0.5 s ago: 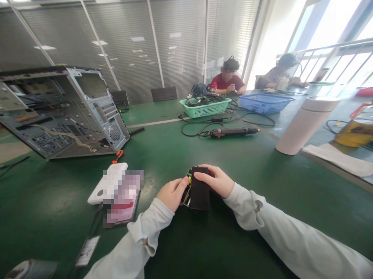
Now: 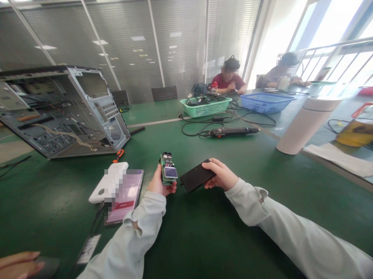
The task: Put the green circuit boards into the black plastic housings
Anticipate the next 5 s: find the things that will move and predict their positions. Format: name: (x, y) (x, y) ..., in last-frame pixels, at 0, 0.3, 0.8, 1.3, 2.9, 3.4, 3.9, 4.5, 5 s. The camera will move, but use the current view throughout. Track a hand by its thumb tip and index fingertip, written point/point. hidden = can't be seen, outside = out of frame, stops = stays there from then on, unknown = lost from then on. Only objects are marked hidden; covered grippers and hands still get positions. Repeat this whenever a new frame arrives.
black plastic housing: (197, 177) (203, 160) (201, 163) (206, 170) (205, 164) (275, 174) (331, 183) (342, 190) (342, 190)
green circuit board with small display: (168, 169) (165, 169) (166, 169) (166, 169) (164, 170) (165, 170) (166, 168) (179, 175) (189, 179)
left hand: (161, 165)/(174, 176) (164, 166)/(174, 172) (169, 169)/(175, 173) (169, 169)/(173, 174) (168, 168)/(172, 172) (168, 169)/(172, 174) (168, 167)/(175, 174) (175, 167)/(182, 178) (188, 184)/(183, 173)
right hand: (199, 163)/(205, 165) (211, 157)/(208, 162) (206, 163)/(200, 165) (206, 162)/(191, 171) (211, 155)/(199, 161) (278, 174)/(279, 160) (321, 189)/(332, 162) (204, 167)/(202, 147) (189, 189)/(187, 171)

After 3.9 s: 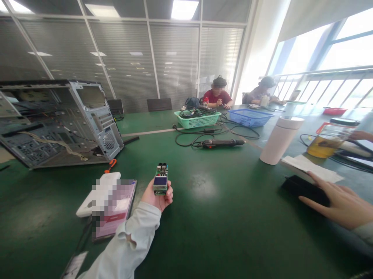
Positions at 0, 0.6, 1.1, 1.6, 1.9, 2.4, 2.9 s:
green circuit board with small display: (161, 178) (174, 184) (182, 189) (184, 186) (184, 188) (185, 187) (201, 181)
left hand: (163, 177)/(169, 184) (170, 177)/(176, 188) (182, 194)/(177, 183) (181, 192)/(178, 181) (186, 195)/(179, 183) (163, 174)/(180, 182) (167, 175)/(178, 182)
right hand: (298, 196)/(305, 172) (196, 177)/(195, 158) (183, 198)/(181, 181) (187, 191)/(185, 179) (186, 196)/(183, 180) (190, 180)/(184, 185) (198, 177)/(184, 184)

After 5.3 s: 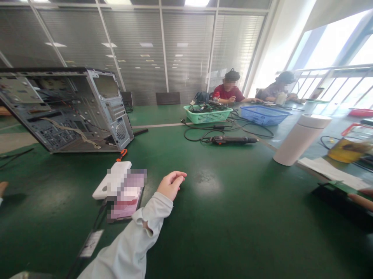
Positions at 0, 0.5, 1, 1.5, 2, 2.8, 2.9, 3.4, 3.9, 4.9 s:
black plastic housing: hidden hidden (297, 186) (194, 178) (195, 180) (198, 178) (195, 174) (200, 175) (202, 178) (206, 187)
green circuit board with small display: hidden hidden (297, 179) (192, 174) (192, 177) hidden hidden hidden (199, 173) (196, 178)
left hand: (183, 176)/(186, 177) (184, 176)/(187, 176) (184, 177)/(187, 177) (179, 171)/(181, 168) (179, 173)/(183, 172) (182, 169)/(182, 176) (177, 165)/(182, 180) (195, 184)/(186, 172) (193, 181)/(186, 178) (187, 174)/(184, 177)

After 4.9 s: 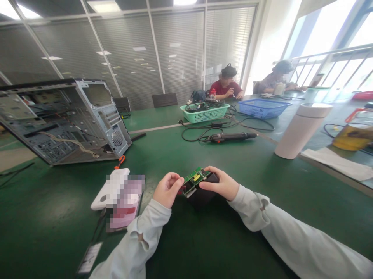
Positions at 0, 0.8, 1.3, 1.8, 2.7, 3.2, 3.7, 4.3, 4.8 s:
black plastic housing: (203, 191) (206, 181) (207, 171) (213, 167) (207, 181) (261, 187) (341, 195) stops
green circuit board with small display: (194, 181) (171, 172) (171, 172) (171, 173) (171, 172) (171, 172) (170, 172) (190, 187) (194, 185)
left hand: (184, 178)/(181, 181) (165, 171)/(177, 177) stops
right hand: (198, 186)/(202, 178) (205, 169)/(209, 169) (210, 163)/(210, 169) (213, 167)/(199, 173) (212, 184)/(215, 173) unknown

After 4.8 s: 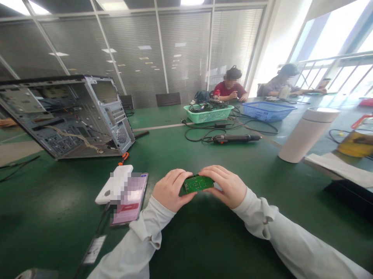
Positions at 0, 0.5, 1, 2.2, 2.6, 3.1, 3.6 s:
black plastic housing: (352, 199) (352, 199) (352, 199) (352, 199) (330, 194) (318, 191) (311, 189)
green circuit board with small display: (198, 184) (199, 180) (205, 177) hidden hidden hidden (312, 182)
left hand: (195, 190)/(192, 176) (191, 186)/(195, 178) (188, 182)/(184, 164) (183, 180)/(188, 175) stops
right hand: (202, 189)/(200, 176) (202, 187)/(199, 176) (209, 174)/(200, 173) unknown

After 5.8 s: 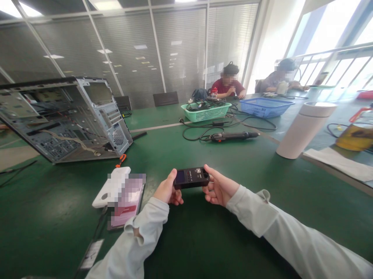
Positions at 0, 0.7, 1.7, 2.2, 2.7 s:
black plastic housing: (191, 177) (198, 175) (200, 179) (205, 177) (203, 183)
left hand: (177, 167)/(182, 186) (191, 191)/(189, 183) (192, 188)/(190, 178) (196, 189)/(187, 184) (195, 185)/(190, 185)
right hand: (204, 166)/(203, 183) (199, 178)/(199, 169) (195, 184)/(200, 168) (197, 185)/(201, 169) (197, 183)/(202, 172)

